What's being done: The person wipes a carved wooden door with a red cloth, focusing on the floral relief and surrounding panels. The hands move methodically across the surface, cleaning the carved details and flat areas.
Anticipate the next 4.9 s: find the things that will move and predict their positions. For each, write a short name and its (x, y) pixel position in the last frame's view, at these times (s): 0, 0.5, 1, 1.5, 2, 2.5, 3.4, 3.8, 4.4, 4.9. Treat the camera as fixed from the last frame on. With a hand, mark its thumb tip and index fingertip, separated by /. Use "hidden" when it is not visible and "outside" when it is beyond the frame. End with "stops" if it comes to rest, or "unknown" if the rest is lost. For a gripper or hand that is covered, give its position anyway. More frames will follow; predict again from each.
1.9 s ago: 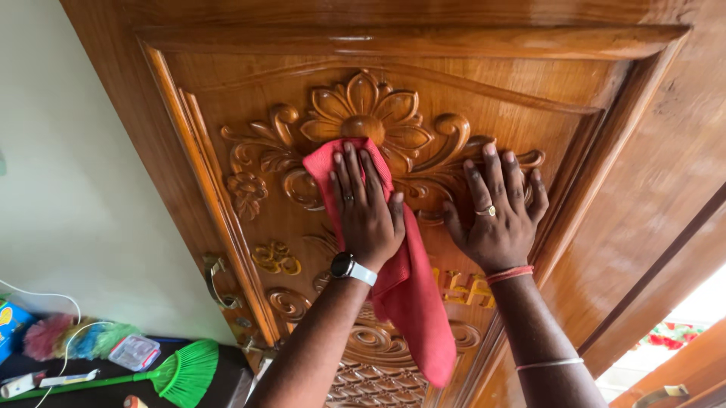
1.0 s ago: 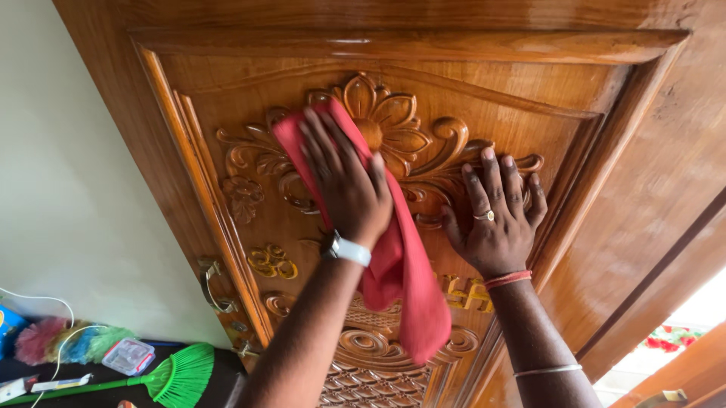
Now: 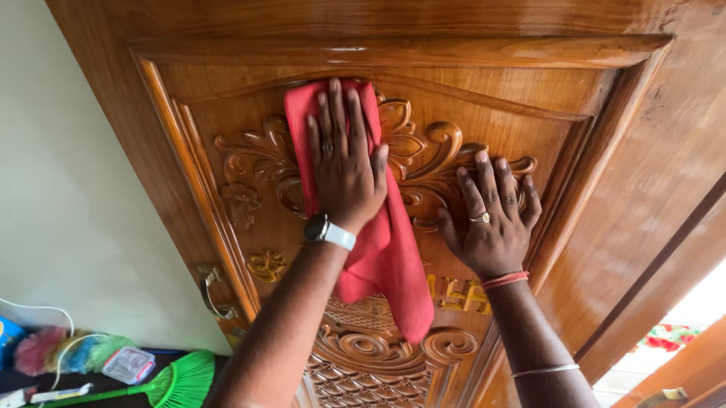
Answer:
red cloth: (363, 206) (366, 203) (374, 212) (383, 232) (394, 243) (398, 248) (416, 212) (404, 247) (411, 256) (417, 272)
left hand: (383, 143)/(350, 96) (400, 144)/(359, 94) (422, 173)/(381, 117) (435, 202)/(402, 140) (442, 214)/(412, 152) (446, 216)/(411, 154) (487, 186)/(448, 106) (470, 240)/(442, 169) (468, 240)/(455, 179) (476, 248)/(471, 197)
right hand: (444, 204)/(463, 168) (444, 204)/(464, 167) (445, 200)/(464, 163) (444, 200)/(463, 164) (443, 198)/(462, 164) (452, 199)/(462, 167) (477, 196)/(478, 168) (482, 199)/(498, 169) (495, 216)/(508, 166) (502, 228)/(516, 177)

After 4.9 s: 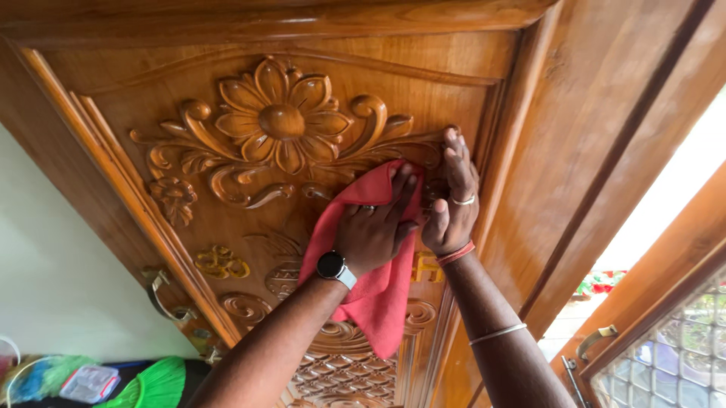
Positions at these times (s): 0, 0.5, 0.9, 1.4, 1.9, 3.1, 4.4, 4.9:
red cloth: (365, 252) (387, 223) (407, 215) (410, 229) (419, 246) (372, 239) (348, 218) (370, 244)
left hand: (420, 222)/(413, 171) (439, 183)/(430, 131) (467, 168)/(456, 115) (462, 186)/(446, 137) (469, 194)/(461, 151) (413, 183)/(402, 139) (370, 149)/(321, 107) (407, 191)/(362, 149)
right hand: (440, 200)/(450, 148) (447, 188)/(463, 139) (486, 183)/(499, 152) (484, 189)/(492, 163) (486, 191)/(489, 166) (490, 191)/(493, 170) (491, 194)/(494, 174) (494, 198)/(497, 177)

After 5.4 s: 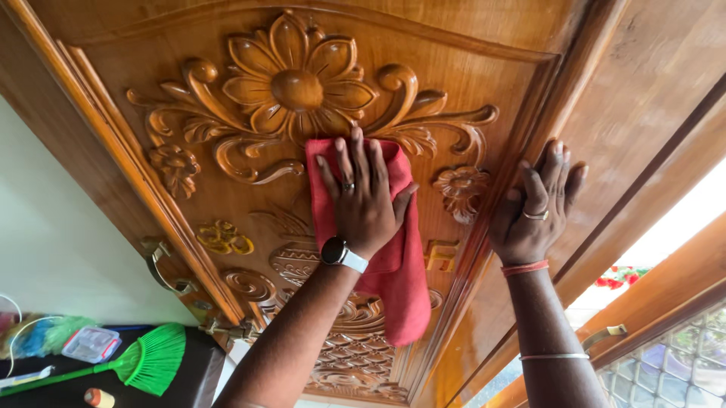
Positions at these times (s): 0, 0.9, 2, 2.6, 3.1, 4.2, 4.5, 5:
red cloth: (374, 232) (370, 204) (340, 184) (329, 203) (326, 224) (333, 244) (306, 190) (301, 196)
left hand: (418, 179)/(370, 130) (385, 117)/(331, 71) (325, 79)/(258, 28) (320, 106)/(250, 65) (332, 142)/(280, 99) (324, 146)/(273, 106) (239, 78)/(175, 36) (234, 80)/(174, 45)
right hand: (518, 185)/(524, 163) (507, 191)/(519, 168) (514, 188)/(529, 164) (507, 187)/(511, 167) (349, 185)/(347, 151) (367, 189)/(353, 156) stops

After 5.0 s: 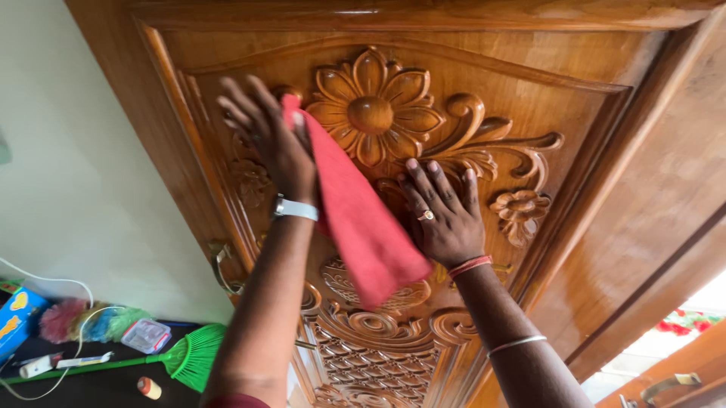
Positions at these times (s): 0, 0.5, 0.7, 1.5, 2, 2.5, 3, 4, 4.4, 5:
red cloth: (352, 210) (376, 231) (338, 209) (338, 233) (333, 226) (340, 199) (364, 211) (360, 243) (347, 237) (290, 314)
left hand: (302, 109)/(260, 82) (334, 143)/(304, 109) (282, 106)/(240, 77) (317, 142)/(273, 117) (275, 125)/(229, 98) (274, 99)/(242, 63) (305, 105)/(281, 74) (367, 146)/(354, 117) (289, 133)/(267, 105) (283, 214)/(278, 205)

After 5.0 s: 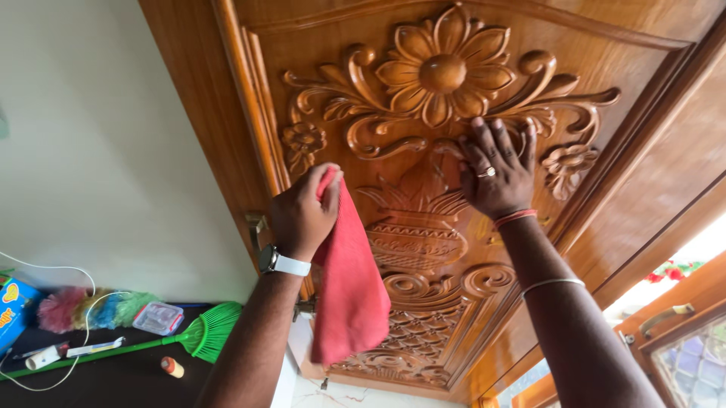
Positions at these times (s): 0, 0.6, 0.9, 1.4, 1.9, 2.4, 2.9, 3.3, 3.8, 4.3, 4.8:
red cloth: (346, 272) (343, 277) (366, 276) (457, 177) (454, 172) (426, 193) (443, 186) (397, 154) (384, 165) (419, 173) (438, 190)
left hand: (337, 174)/(332, 165) (359, 218)/(361, 205) (358, 210)/(349, 190) (301, 178)/(288, 159) (345, 123)/(317, 79) (332, 146)/(335, 106) (325, 139)/(326, 101) (309, 131)/(300, 93) (297, 136)/(283, 92) (298, 132)/(286, 93) (306, 129)/(297, 94)
right hand: (466, 158)/(465, 137) (342, 273)/(353, 251) (368, 248)/(363, 235) (456, 185)/(478, 158) (396, 128)/(395, 82) (386, 169)/(389, 140) (398, 148)/(402, 117) (333, 137)/(320, 111) (310, 145)/(303, 131) (383, 140)/(380, 98) (403, 142)/(402, 116)

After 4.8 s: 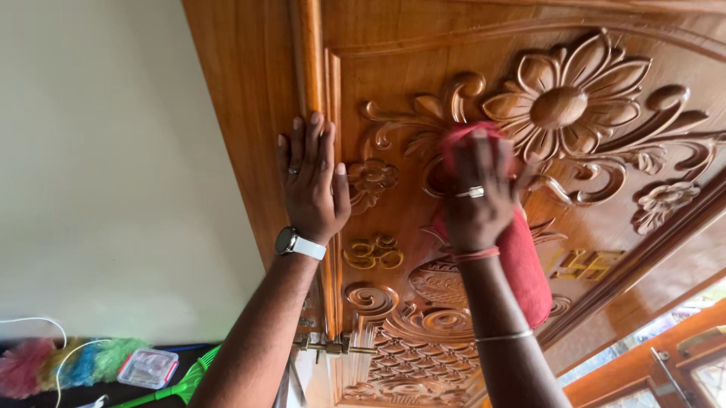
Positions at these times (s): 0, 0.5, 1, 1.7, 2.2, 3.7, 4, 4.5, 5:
red cloth: (499, 221) (433, 208) (458, 191) (449, 179) (461, 190) (459, 180) (453, 223) (458, 209) (473, 215)
left hand: (338, 161)/(327, 122) (337, 183)/(322, 123) (340, 183)/(330, 123) (331, 192)/(323, 131) (334, 191)/(322, 132) (323, 168)/(319, 128) (326, 177)/(321, 128) (337, 174)/(326, 131) (334, 169)/(325, 131)
right hand: (450, 166)/(451, 139) (352, 180)/(338, 150) (385, 159)/(387, 119) (399, 148)/(376, 113) (382, 166)/(387, 133) (386, 144)/(375, 114) (378, 214)/(353, 201) (379, 183)/(358, 171) (402, 189)/(374, 168)

